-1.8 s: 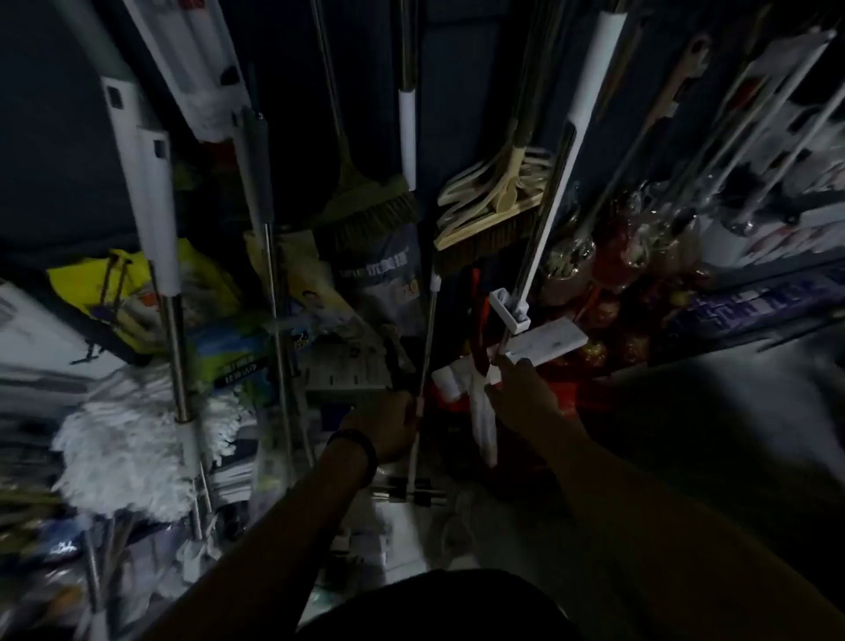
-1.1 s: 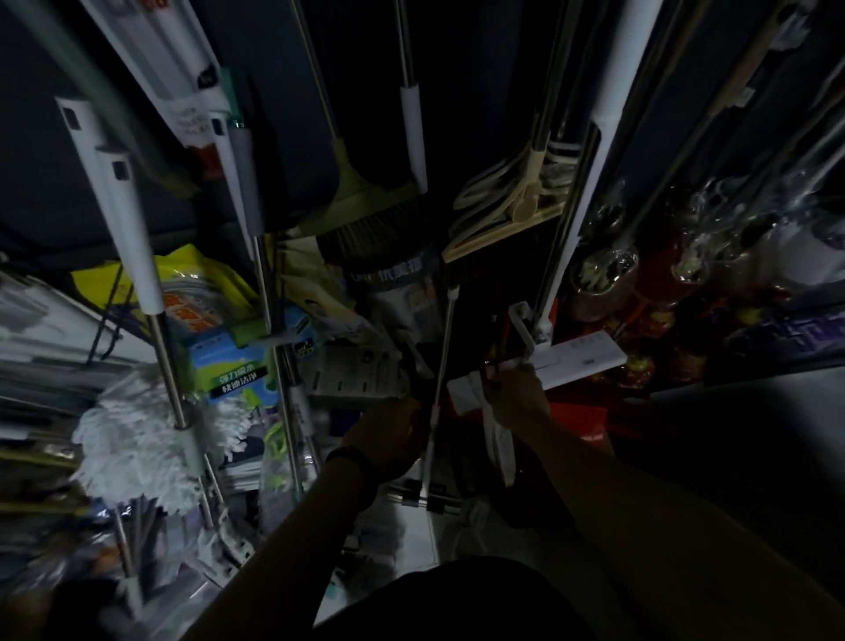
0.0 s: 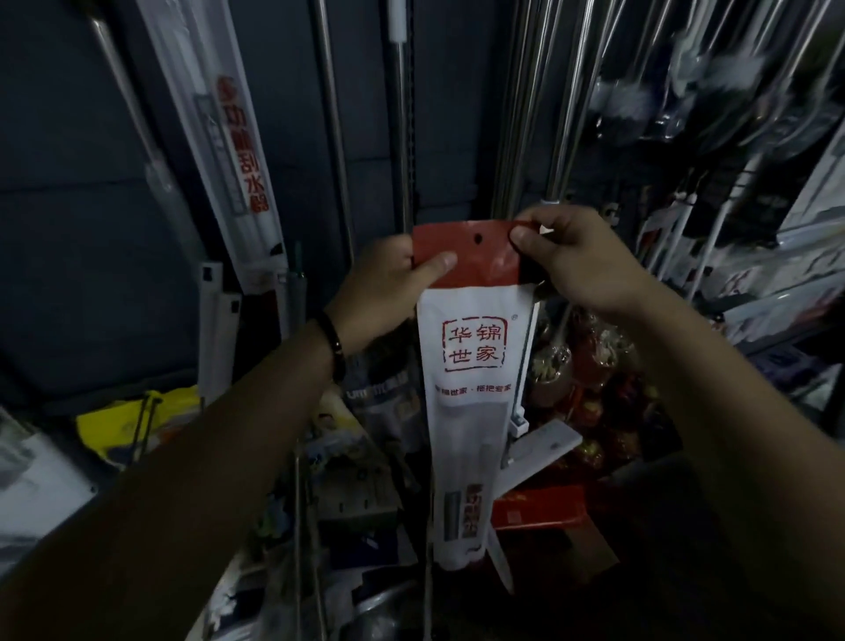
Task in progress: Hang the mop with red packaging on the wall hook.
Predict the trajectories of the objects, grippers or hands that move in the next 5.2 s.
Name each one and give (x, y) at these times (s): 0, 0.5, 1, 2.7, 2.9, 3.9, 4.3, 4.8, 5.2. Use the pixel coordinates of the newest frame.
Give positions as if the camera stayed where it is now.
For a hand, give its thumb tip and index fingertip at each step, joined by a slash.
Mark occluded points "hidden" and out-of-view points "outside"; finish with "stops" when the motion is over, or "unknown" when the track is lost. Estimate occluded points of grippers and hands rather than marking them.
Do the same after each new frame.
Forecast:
mop in red and white packaging: (471, 403) (405, 313) (293, 71) (258, 217) stops
mop in red and white packaging: (500, 558) (500, 558) hidden hidden hidden hidden hidden hidden (497, 453)
left hand: (451, 253)/(453, 254) (341, 47)/(353, 41) outside outside (314, 81)/(307, 60) (424, 450)/(417, 455) (415, 459)/(408, 464) (452, 463)/(446, 470) (455, 405)/(435, 383)
right hand: (518, 231)/(507, 248) (414, 38)/(416, 45) outside outside (340, 61)/(342, 64) (464, 479)/(479, 473) unknown

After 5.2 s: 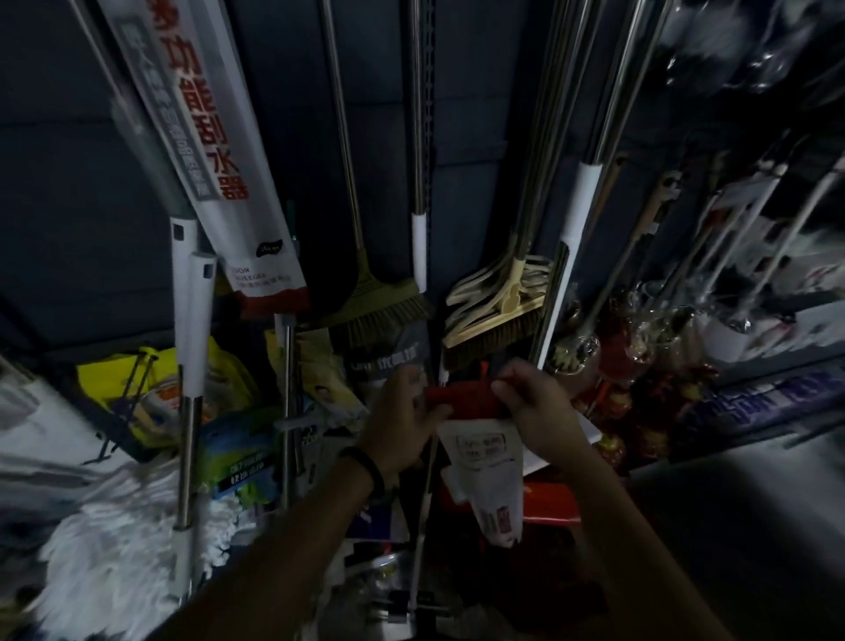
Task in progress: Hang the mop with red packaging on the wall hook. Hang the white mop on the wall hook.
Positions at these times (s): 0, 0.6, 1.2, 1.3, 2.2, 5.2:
mop in red and white packaging: (486, 465) (383, 329) outside outside outside hidden
white mop with black-banded flat head: (426, 502) hidden hidden hidden hidden (420, 485)
left hand: (446, 403)/(427, 374) (347, 145)/(335, 161) unknown
right hand: (497, 385)/(500, 392) (429, 119)/(436, 141) unknown

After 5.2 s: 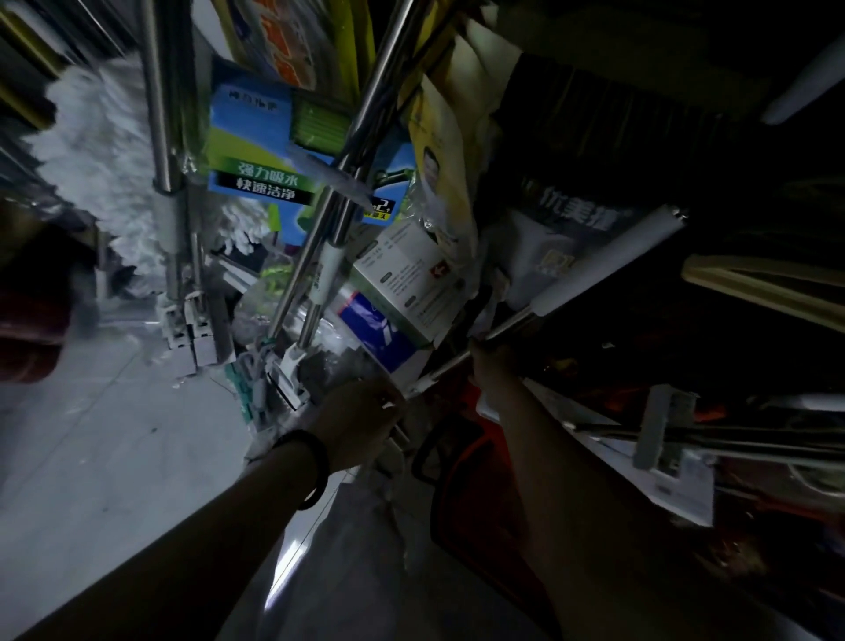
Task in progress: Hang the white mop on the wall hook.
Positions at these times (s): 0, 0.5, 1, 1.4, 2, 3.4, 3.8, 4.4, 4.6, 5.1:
white mop with black-banded flat head: (462, 359) (384, 436) (183, 632) (124, 628) outside hidden hidden hidden hidden hidden

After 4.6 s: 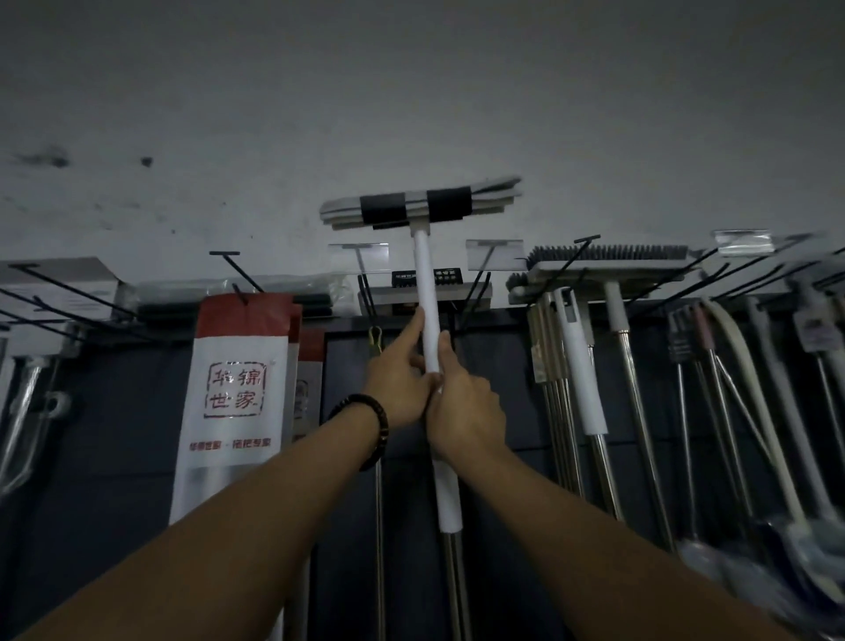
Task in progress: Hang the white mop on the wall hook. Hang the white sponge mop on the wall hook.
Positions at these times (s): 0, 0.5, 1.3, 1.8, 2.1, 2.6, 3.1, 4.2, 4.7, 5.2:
white mop with black-banded flat head: (445, 482) (448, 514) (431, 536) (431, 536) (431, 536) hidden hidden hidden hidden hidden
left hand: (437, 374)/(420, 304) (448, 428)/(437, 375) outside unknown
right hand: (437, 391)/(451, 322) (430, 443)/(448, 378) outside/(360, 634) outside unknown

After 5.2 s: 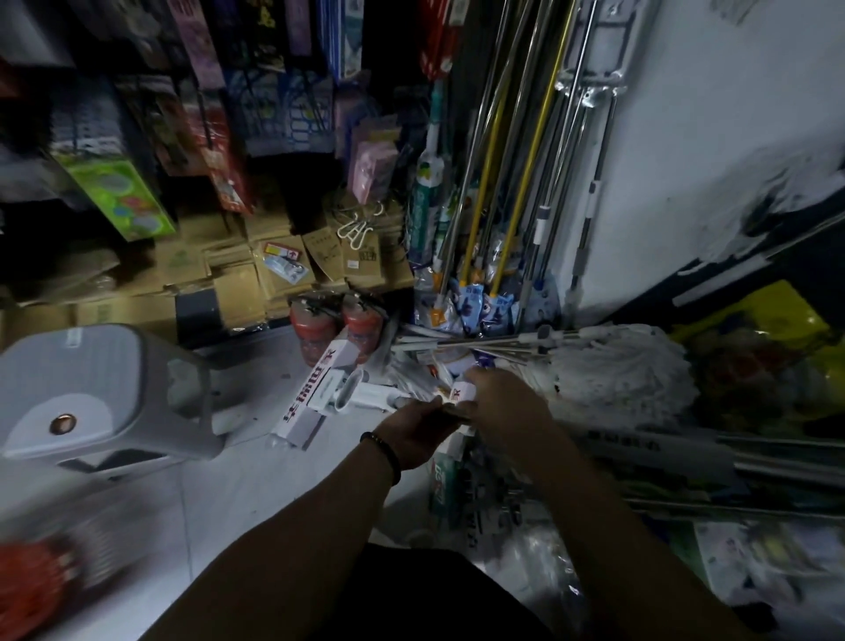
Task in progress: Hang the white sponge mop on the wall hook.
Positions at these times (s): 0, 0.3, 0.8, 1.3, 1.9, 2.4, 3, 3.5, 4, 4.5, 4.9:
white sponge mop with boxed head: (594, 443) (633, 492) (575, 391) (719, 343) outside hidden hidden hidden hidden outside outside
left hand: (442, 405)/(460, 410) (460, 384)/(465, 393) (482, 278)/(483, 290) (675, 221)/(670, 204) outside unknown
right hand: (462, 401)/(467, 387) (479, 408)/(491, 427) (561, 374)/(558, 385) (704, 211)/(685, 202) outside unknown

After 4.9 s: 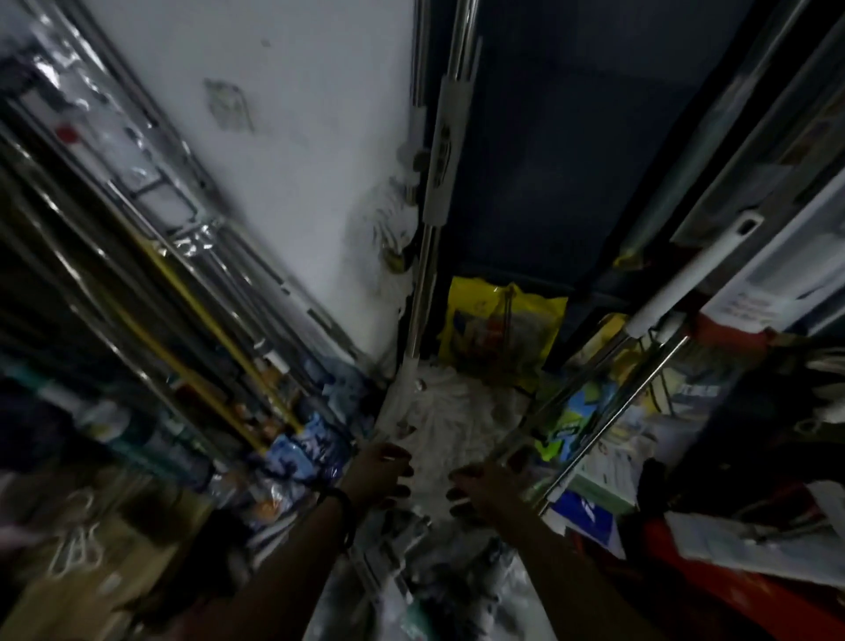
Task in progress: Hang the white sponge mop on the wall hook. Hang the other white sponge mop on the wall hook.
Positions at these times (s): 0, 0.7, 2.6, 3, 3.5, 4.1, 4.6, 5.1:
white sponge mop with boxed head: (574, 383) (609, 409) hidden hidden hidden hidden hidden hidden
left hand: (406, 462)/(410, 463) (448, 526)/(450, 539) outside outside outside outside outside (278, 536)/(285, 441)
right hand: (448, 477)/(450, 482) (508, 442)/(513, 435) outside outside outside outside outside (343, 490)/(338, 473)

